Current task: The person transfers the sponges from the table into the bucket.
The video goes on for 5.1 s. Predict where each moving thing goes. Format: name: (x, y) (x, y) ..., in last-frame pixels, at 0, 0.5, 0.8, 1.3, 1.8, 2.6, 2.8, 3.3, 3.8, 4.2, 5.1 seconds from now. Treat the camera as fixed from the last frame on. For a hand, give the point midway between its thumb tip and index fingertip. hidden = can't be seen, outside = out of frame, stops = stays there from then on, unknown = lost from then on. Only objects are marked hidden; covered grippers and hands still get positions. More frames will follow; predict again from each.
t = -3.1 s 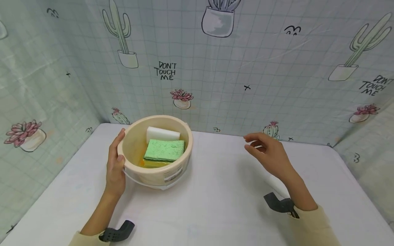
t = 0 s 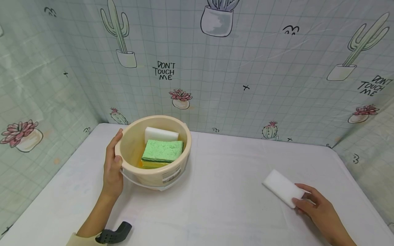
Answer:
white rectangular sponge: (283, 188) (282, 187) (281, 185) (276, 178) (263, 169) (250, 157) (245, 153) (228, 146) (201, 140) (181, 136) (145, 142)
right hand: (294, 192) (294, 190) (295, 188) (290, 179) (276, 169) (263, 155) (260, 152) (243, 144) (216, 137) (197, 132) (155, 132)

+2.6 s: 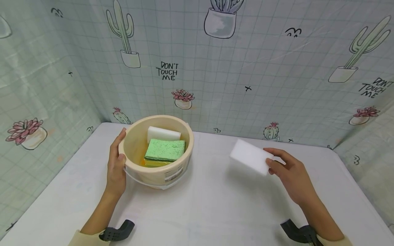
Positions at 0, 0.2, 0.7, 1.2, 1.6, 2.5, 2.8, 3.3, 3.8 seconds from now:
white rectangular sponge: (252, 156) (247, 153) (230, 146) (203, 140) (184, 136) (148, 141) (146, 143) (136, 148) (136, 148)
right hand: (265, 155) (261, 152) (245, 144) (218, 137) (199, 132) (158, 131) (154, 130) (146, 127) unknown

